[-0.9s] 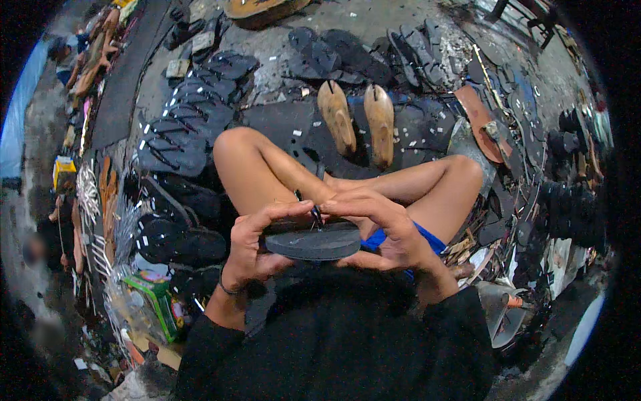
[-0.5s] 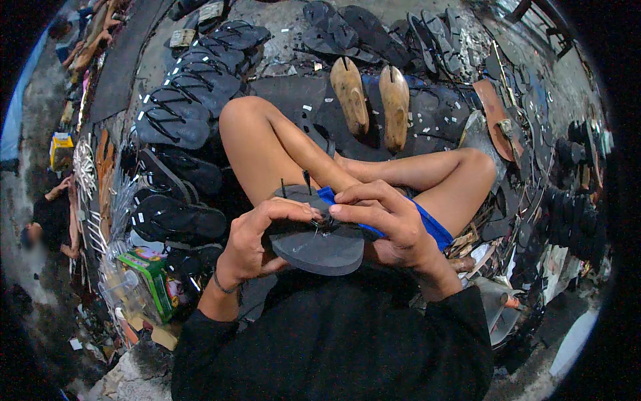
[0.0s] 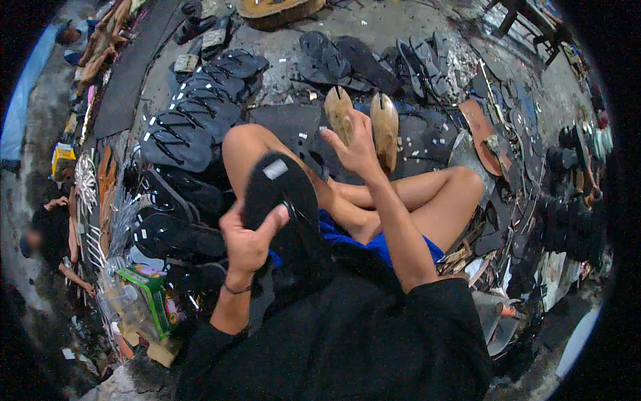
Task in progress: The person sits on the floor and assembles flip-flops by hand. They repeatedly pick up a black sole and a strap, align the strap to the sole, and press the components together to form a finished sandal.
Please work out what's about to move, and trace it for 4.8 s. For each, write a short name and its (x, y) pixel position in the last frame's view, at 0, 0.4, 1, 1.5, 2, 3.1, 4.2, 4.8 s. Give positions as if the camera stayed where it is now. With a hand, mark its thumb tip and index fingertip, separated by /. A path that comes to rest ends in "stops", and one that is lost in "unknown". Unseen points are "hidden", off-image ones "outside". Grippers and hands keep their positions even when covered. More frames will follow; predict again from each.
black flip-flop: (285, 214) (312, 214) (292, 196) (295, 193) (288, 186) (335, 214) (353, 223) (354, 172)
wooden shoe last: (340, 115) (356, 131) (306, 219) (310, 216) (285, 183) (312, 227) (378, 241) (375, 193)
left hand: (279, 211)/(273, 195) (302, 210)/(319, 195) (247, 189)/(288, 170) (249, 183)/(294, 166) (251, 176)/(287, 159) (281, 275)/(293, 217) (333, 259)/(349, 254) (325, 234)/(325, 202)
right hand: (326, 136)/(348, 110) (381, 150)/(370, 143) (331, 266)/(340, 223) (335, 261)/(346, 221) (302, 222)/(317, 186) (346, 244)/(327, 241) (401, 275)/(376, 239) (353, 244)/(370, 188)

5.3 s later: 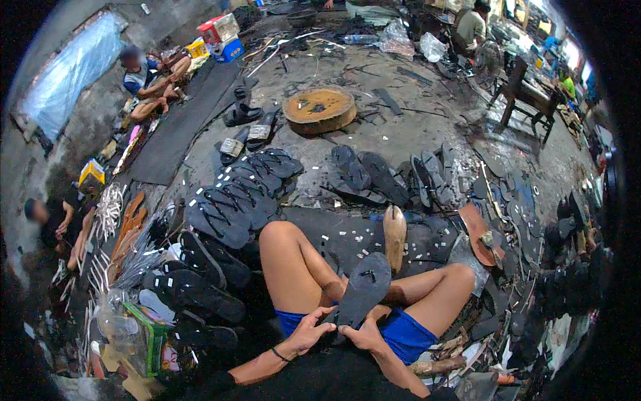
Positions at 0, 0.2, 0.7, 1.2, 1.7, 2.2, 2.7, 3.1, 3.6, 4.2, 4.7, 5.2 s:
black flip-flop: (361, 293) (360, 290) (330, 268) (318, 271) (188, 249) (198, 266) stops
wooden shoe last: (369, 306) (369, 304) (353, 268) (365, 229) stops
black flip-flop: (386, 177) (386, 177) (386, 177) (386, 177) (381, 175) (367, 190) (354, 324) (353, 322) (342, 318) (334, 283) (315, 279) (317, 276)
wooden shoe last: (395, 238) (395, 238) (395, 238) (395, 238) (395, 238) (395, 238) (395, 238) (395, 238) (395, 238) (389, 239) (323, 296) (333, 301)
left hand: (334, 325)/(336, 310) (336, 320)/(336, 305) (295, 239)/(301, 232) (296, 239)/(335, 232) (189, 273)/(170, 258) (333, 221)/(317, 204) (341, 331)/(349, 306) (337, 331)/(340, 306) (328, 332)/(331, 319) (340, 284)/(345, 276) (286, 268)/(322, 260) (288, 270)/(326, 261)
right hand: (339, 328)/(344, 310) (338, 325)/(350, 300) (359, 293)/(365, 269) (353, 236)/(353, 214) (381, 201)/(390, 189) (369, 248)/(380, 240) (372, 339)/(352, 314) (367, 340)/(354, 316) (351, 342)/(342, 324) (396, 250)/(393, 245) (335, 330)/(347, 303) (343, 335)/(360, 303)

